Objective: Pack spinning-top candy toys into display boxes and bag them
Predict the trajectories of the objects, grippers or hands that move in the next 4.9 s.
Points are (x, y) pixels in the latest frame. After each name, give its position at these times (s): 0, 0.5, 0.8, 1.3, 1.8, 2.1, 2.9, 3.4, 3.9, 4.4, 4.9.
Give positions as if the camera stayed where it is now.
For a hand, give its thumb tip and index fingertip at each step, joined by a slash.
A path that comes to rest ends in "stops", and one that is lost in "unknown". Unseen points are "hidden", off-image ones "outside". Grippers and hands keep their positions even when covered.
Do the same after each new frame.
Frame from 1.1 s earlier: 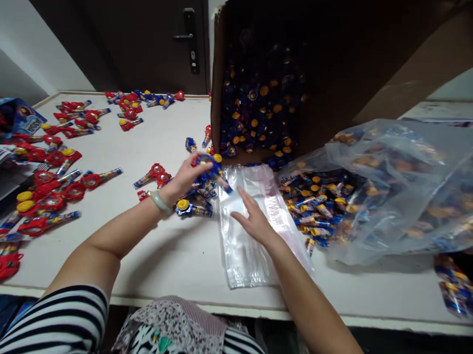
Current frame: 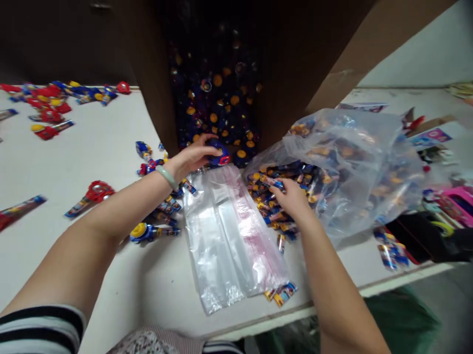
blue spinning-top launcher head: (218, 153) (195, 200) (193, 222) (187, 232) (185, 228) (176, 219) (180, 215) (183, 212) stops
candy tube with yellow cap: (272, 182) (237, 210) (223, 224) (213, 240) (210, 257) (202, 233) (203, 212) (204, 201) stops
blue spinning-top candy toy: hidden hidden hidden hidden hidden hidden hidden (207, 146) (167, 178) (191, 175) (191, 175)
candy tube with yellow cap: hidden hidden hidden hidden hidden hidden (249, 179) (243, 196) (234, 207) (237, 210) (231, 201)
left hand: (220, 153)/(218, 137) (199, 214)/(194, 177) (193, 237)/(203, 205) (186, 243)/(203, 240) (180, 250)/(194, 251) (173, 235)/(186, 233) (214, 168)/(225, 160) (208, 155)/(208, 129) (161, 182)/(153, 156) (179, 163)/(180, 146) (212, 148)/(212, 137)
right hand: (267, 186)/(266, 180) (232, 225)/(232, 208) (223, 240)/(218, 222) (208, 252)/(205, 243) (195, 257)/(207, 277) (188, 244)/(199, 249) (247, 183)/(245, 176) (240, 197)/(239, 188) (230, 213)/(231, 200) (234, 215)/(232, 207) (229, 205)/(226, 197)

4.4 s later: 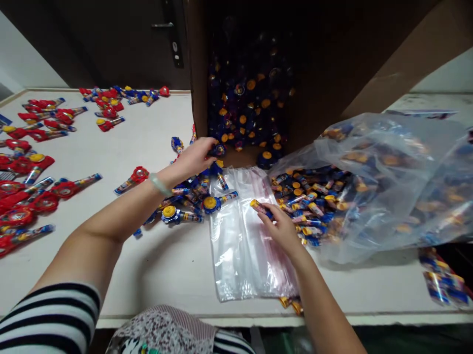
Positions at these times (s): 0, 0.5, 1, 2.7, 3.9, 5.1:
candy tube with yellow cap: (262, 208) (257, 198) (239, 218) hidden hidden hidden
blue spinning-top launcher head: hidden (235, 147) (213, 196) hidden hidden hidden
blue spinning-top launcher head: hidden hidden hidden (233, 153) (220, 209) hidden
left hand: (212, 159)/(214, 145) (241, 149)/(242, 140) (223, 198)/(222, 179) (235, 159)/(233, 155) (229, 221)/(235, 196) (222, 155)/(219, 155)
right hand: (258, 212)/(257, 205) (254, 201)/(251, 195) (238, 223)/(236, 210) (299, 189)/(297, 186) (240, 219)/(224, 228) (287, 202)/(281, 198)

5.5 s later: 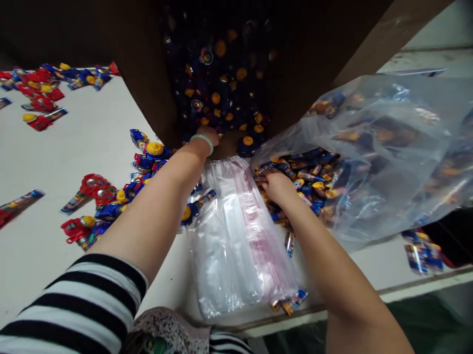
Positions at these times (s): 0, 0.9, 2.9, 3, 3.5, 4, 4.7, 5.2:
blue spinning-top launcher head: hidden (156, 215) (125, 201) hidden hidden hidden hidden hidden
candy tube with yellow cap: (262, 180) (232, 258) (159, 219) hidden hidden hidden hidden hidden
red spinning-top candy toy: (44, 121) (44, 121) (44, 121) (44, 121) (44, 121) (44, 121) (39, 122) (68, 173)
red spinning-top candy toy: hidden hidden hidden hidden hidden hidden outside (96, 163)
right hand: (263, 181)/(260, 175) (230, 260)/(226, 231) (142, 238)/(158, 213) unknown

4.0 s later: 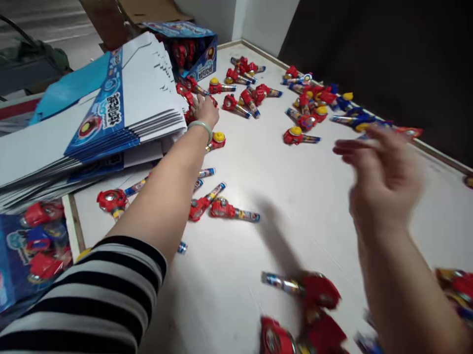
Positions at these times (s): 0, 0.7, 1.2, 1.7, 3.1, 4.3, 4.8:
blue and white display box: (96, 110) (96, 110) (96, 110) (109, 108) (64, 277) hidden hidden
red spinning-top candy toy: (299, 137) (285, 143) (285, 250) hidden hidden hidden hidden
red spinning-top candy toy: hidden (213, 110) (266, 197) (273, 221) hidden hidden hidden
red spinning-top candy toy: hidden hidden (253, 231) (233, 247) hidden hidden hidden
left hand: (218, 109)/(209, 100) (215, 127)/(216, 102) (243, 252)/(270, 244) (124, 119)/(111, 89) outside unknown
right hand: (353, 155)/(354, 135) (279, 147)/(283, 133) (284, 259)/(271, 234) (327, 159)/(342, 150) unknown

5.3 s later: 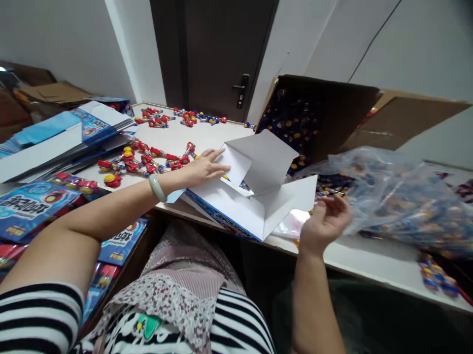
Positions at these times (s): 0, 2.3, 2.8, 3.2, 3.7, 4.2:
blue and white display box: (244, 195) (218, 177) (216, 186) (218, 182) (223, 180) (225, 192)
right hand: (319, 201)/(316, 182) (262, 209)/(249, 209) (263, 202)/(252, 203) (250, 191)/(232, 191) (243, 176)/(252, 161) (225, 179)/(225, 179)

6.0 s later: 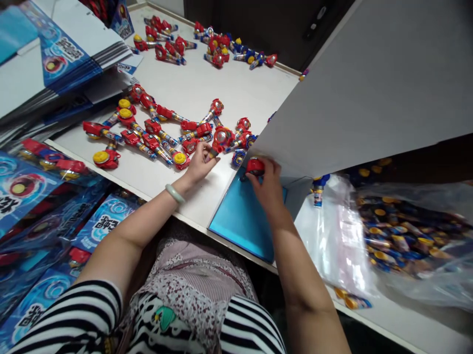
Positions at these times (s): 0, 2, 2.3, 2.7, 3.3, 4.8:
red spinning-top candy toy: (220, 142) (246, 183) stops
red spinning-top candy toy: hidden (248, 208) (247, 206) (245, 207) (239, 202) (239, 202)
red spinning-top candy toy: (178, 160) (171, 152) (184, 155) (195, 162) (268, 224) (231, 225)
blue spinning-top candy toy: (239, 156) (239, 156) (239, 156) (239, 156) (239, 156) (249, 143)
left hand: (219, 158)/(213, 149) (168, 166)/(165, 152) (176, 181)/(175, 163) (183, 191)/(181, 171) (215, 226)/(226, 217) (236, 163)/(249, 151)
right hand: (248, 172)/(258, 156) (248, 210)/(252, 193) (244, 210)/(249, 194) (240, 211)/(243, 196) (255, 226)/(280, 203) (304, 225)/(308, 209)

